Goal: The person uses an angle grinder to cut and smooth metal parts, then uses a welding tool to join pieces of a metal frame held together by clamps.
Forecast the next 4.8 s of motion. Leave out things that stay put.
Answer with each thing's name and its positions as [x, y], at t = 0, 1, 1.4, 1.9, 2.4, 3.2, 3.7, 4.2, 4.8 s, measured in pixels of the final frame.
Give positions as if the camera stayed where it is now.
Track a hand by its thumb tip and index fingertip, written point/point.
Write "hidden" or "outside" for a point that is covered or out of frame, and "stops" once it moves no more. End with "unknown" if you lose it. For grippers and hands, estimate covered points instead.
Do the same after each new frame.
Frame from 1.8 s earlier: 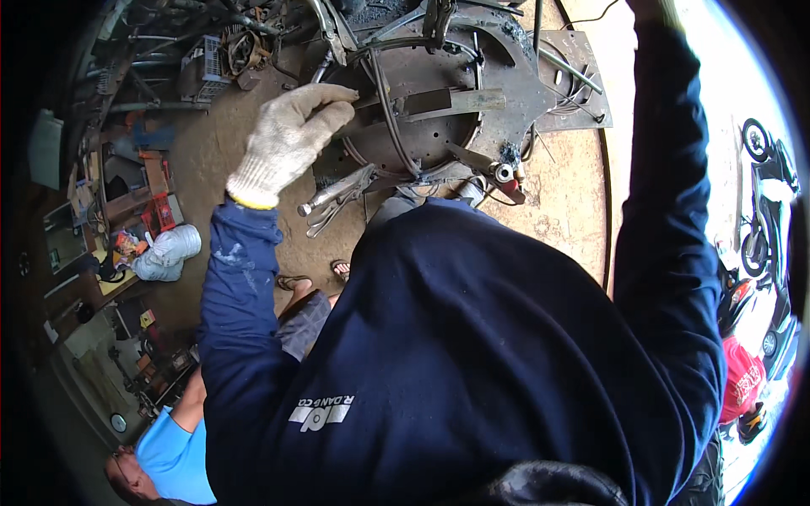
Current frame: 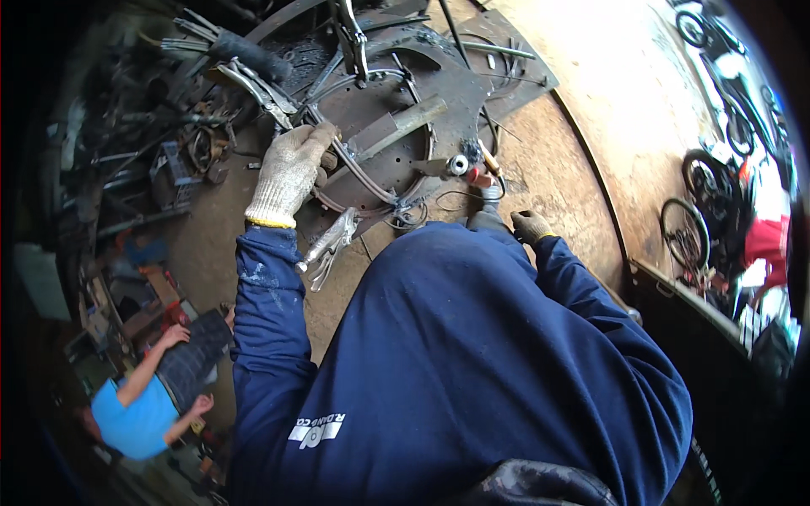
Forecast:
silver locking pliers: [443, 166] [443, 166] [483, 147] [501, 136] [496, 140] [502, 139] [428, 186] [459, 166] [443, 153]
left hand: [331, 125]/[336, 141] [346, 325]/[320, 270] [499, 188]/[458, 138] [488, 168]/[486, 140] [480, 173]/[479, 147] [540, 199]/[523, 170] [447, 181]/[462, 165] [433, 145]/[459, 144] [418, 137]/[436, 130]
right hand: [511, 219]/[514, 222] [474, 157]/[453, 129] [492, 127]/[461, 161] [496, 174]/[490, 163] [498, 159]/[487, 164] [537, 170]/[525, 189] [472, 237]/[484, 245] [514, 206]/[476, 145] [479, 175]/[438, 138]

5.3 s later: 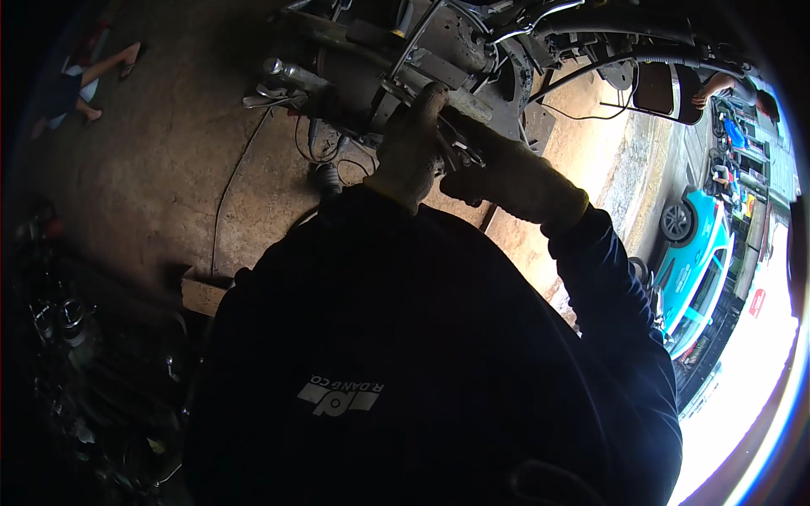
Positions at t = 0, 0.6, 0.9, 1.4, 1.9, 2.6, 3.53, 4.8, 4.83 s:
silver locking pliers: [440, 126] [433, 124] [433, 120] [432, 117] [428, 112] [428, 115] [449, 122] stops
left hand: [442, 91]/[449, 100] [448, 90]/[452, 99] [430, 144]/[417, 128] [390, 100]/[376, 102] [393, 96]/[377, 100] [389, 98]/[380, 96] [444, 101]/[467, 110] [457, 100]/[474, 110] [458, 101]/[474, 112]
right hand: [449, 181]/[447, 113] [442, 199]/[452, 115] [451, 194]/[453, 114] [450, 189]/[453, 121] [446, 190]/[441, 116] [447, 181]/[434, 117] [511, 139]/[488, 173] [500, 158]/[499, 153] [497, 161]/[498, 153]

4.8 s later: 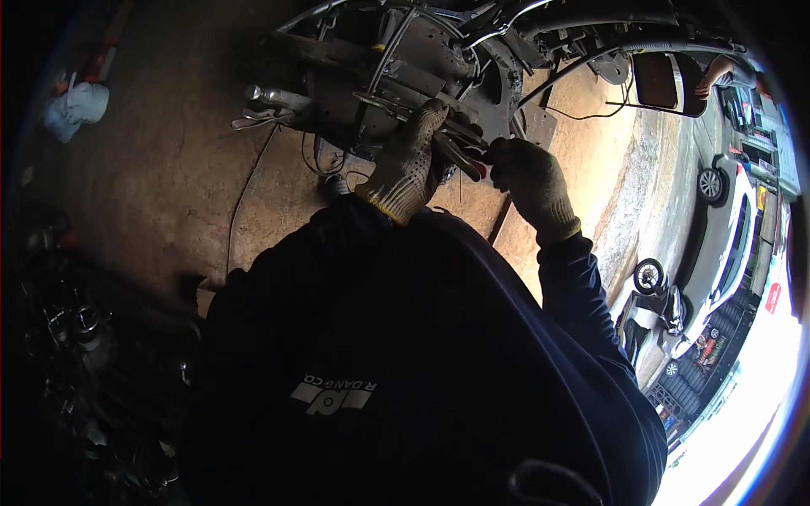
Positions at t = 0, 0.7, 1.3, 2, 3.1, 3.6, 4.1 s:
silver locking pliers: [438, 128] [423, 118] [420, 106] [425, 113] [436, 121] stops
left hand: [441, 105]/[459, 114] [440, 95]/[461, 126] [439, 97]/[472, 121] [456, 95]/[475, 118] [461, 107]/[476, 133] [458, 118]/[484, 132] [450, 121]/[478, 129]
right hand: [486, 161]/[488, 154] [437, 184]/[451, 123] [446, 151]/[456, 146] [450, 167]/[462, 110] [505, 158]/[506, 132] [502, 170]/[505, 154] [504, 170]/[505, 150]

